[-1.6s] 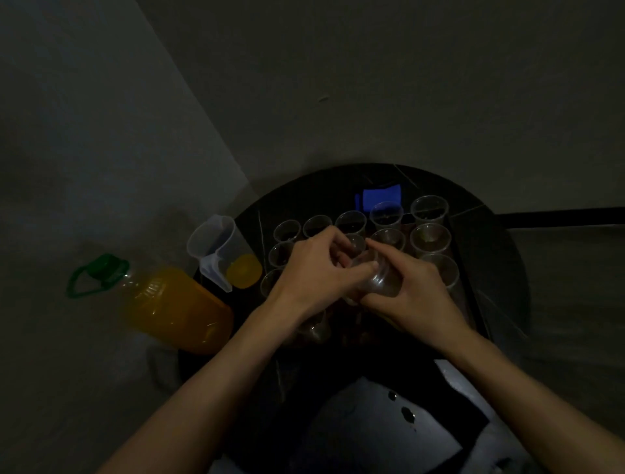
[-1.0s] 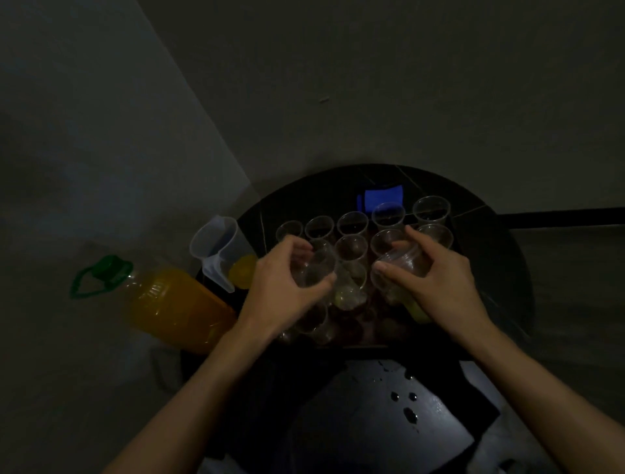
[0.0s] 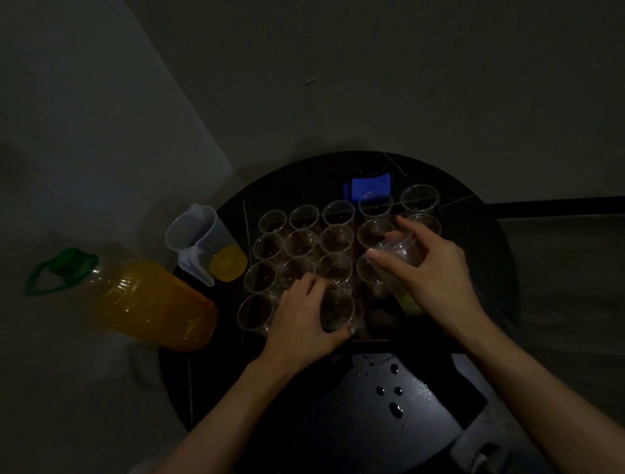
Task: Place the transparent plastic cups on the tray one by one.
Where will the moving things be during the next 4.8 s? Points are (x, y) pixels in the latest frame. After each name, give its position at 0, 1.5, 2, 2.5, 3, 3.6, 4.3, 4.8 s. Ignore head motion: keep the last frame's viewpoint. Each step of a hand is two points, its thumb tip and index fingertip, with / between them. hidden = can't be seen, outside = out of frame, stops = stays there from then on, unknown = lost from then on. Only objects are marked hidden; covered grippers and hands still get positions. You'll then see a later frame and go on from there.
transparent plastic cup: (399, 260) (379, 260) (390, 263) (392, 263) (386, 260) (363, 284) (386, 304) (386, 307)
transparent plastic cup: (403, 267) (385, 267) (398, 269) (401, 269) (403, 267) (466, 282) (438, 306) (439, 306)
left hand: (356, 325)/(339, 285) (365, 242)/(367, 242) (397, 261)/(382, 235) (400, 255)/(382, 235) (387, 241)/(369, 229) (382, 296)/(363, 263) (407, 325)/(389, 280) (403, 324)/(387, 280)
right hand: (372, 257)/(395, 211) (359, 278)/(384, 210) (371, 290)/(402, 208) (375, 283)/(406, 211) (377, 281)/(404, 212) (431, 297)/(454, 221) (418, 335)/(440, 255) (416, 327)/(445, 264)

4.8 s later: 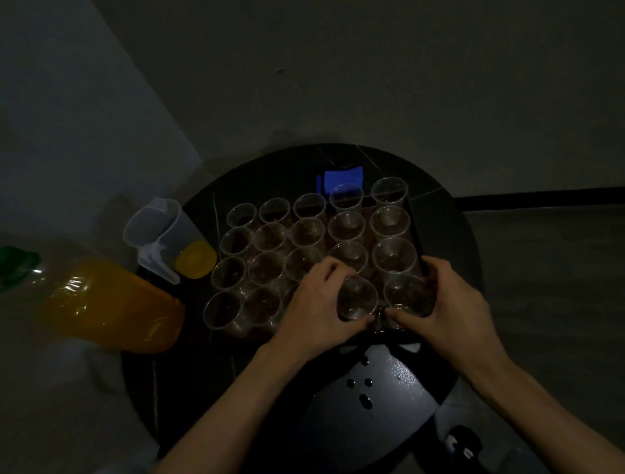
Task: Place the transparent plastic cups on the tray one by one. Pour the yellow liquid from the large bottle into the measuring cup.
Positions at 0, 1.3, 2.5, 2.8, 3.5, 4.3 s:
large clear bottle with green handle: (105, 304) (105, 304) (105, 304) (105, 304) (104, 303) (118, 298)
green bottle cap: (10, 262) (10, 262) (10, 262) (10, 262) outside outside
left hand: (373, 316)/(357, 272) (373, 311)/(350, 275) (131, 329)/(124, 294) (70, 341)/(46, 323) (115, 314)/(74, 303) (73, 332)/(95, 315)
right hand: (386, 318)/(414, 255) (383, 320)/(411, 264) (194, 251)/(229, 201) (85, 261)/(115, 202) outside/(2, 245) outside/(0, 257)

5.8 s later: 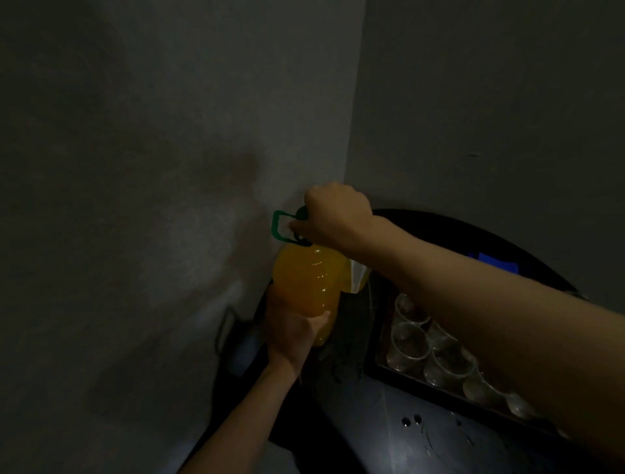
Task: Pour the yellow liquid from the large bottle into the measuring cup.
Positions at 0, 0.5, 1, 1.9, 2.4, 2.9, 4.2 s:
large clear bottle with green handle: (307, 281) (306, 279) (307, 277) hidden hidden (313, 277) (287, 262)
green bottle cap: (303, 213) (363, 263) (341, 383) (348, 381) stops
left hand: (331, 312)/(288, 287) (331, 317)/(272, 291) (335, 308)/(271, 284) unknown
right hand: (291, 220)/(319, 218) (332, 270)/(357, 254) (329, 386)/(343, 368) (269, 231)/(296, 217) (284, 231)/(292, 232) (329, 193)/(325, 206) (360, 179)/(356, 194)

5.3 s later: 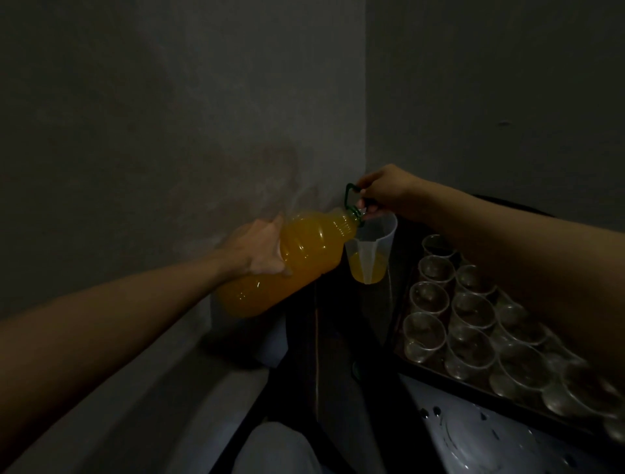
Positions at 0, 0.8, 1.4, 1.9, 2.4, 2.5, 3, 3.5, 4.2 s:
left hand: (293, 272)/(281, 217) (290, 269)/(284, 214) (283, 267)/(279, 215) (281, 268)/(275, 220) (283, 270)/(276, 222) (281, 271)/(276, 219) (278, 269)/(274, 219) stops
right hand: (366, 191)/(356, 188) (369, 203)/(360, 196) (368, 202)/(358, 194) (363, 203)/(356, 193) (366, 200)/(357, 191) (365, 201)/(356, 192) (362, 201)/(354, 192) (367, 205)/(359, 200) (359, 204)/(349, 194)

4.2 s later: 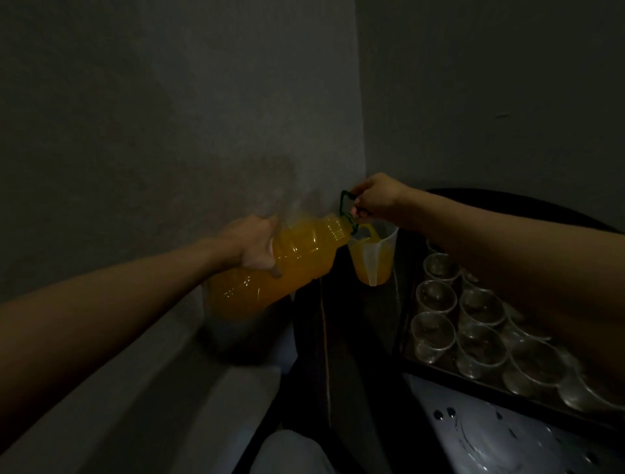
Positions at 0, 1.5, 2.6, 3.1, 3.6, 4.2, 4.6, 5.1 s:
large clear bottle with green handle: (282, 260) (279, 255) (280, 248) (279, 245) (280, 247) (279, 245) (278, 246) (275, 249)
left hand: (282, 275)/(274, 227) (281, 270)/(267, 236) (285, 263)/(276, 218) (284, 261)/(274, 218) (285, 262)/(275, 217) (284, 261)/(275, 215) (285, 262)/(275, 215) (280, 264)/(272, 219)
right hand: (361, 206)/(351, 197) (358, 204)/(350, 192) (364, 200)/(354, 192) (365, 195)/(354, 183) (366, 197)/(355, 190) stops

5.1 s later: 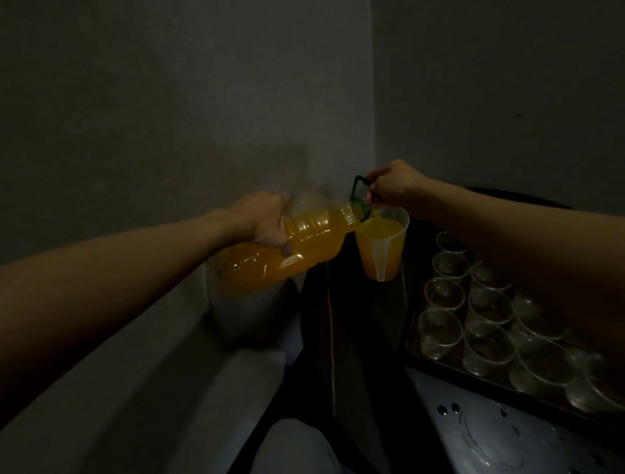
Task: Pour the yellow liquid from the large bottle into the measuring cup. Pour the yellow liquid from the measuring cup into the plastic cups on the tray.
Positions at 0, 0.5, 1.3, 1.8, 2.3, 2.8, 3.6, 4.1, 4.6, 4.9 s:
large clear bottle with green handle: (288, 239) (292, 239) (319, 256) (330, 266) (325, 274) stops
translucent measuring cup: (381, 244) (381, 244) (381, 244) (381, 244) (381, 244) (381, 244) (379, 238) (382, 237) (384, 210) (416, 182)
left hand: (293, 254)/(286, 210) (297, 255)/(285, 208) (328, 278)/(292, 233) (345, 291)/(296, 253) (344, 305)/(293, 274) (336, 304)/(280, 278) (381, 315)/(363, 274) (392, 308)/(378, 268) (398, 272)/(369, 228) (396, 200)/(369, 191)
right hand: (376, 194)/(366, 184) (383, 184)/(370, 177) (357, 163)/(340, 162) (338, 195)/(323, 193) (315, 239)/(303, 230) (395, 241)/(409, 254) (377, 240)/(370, 250) (394, 230)/(383, 239) (403, 198)/(394, 215) (444, 161)/(441, 180)

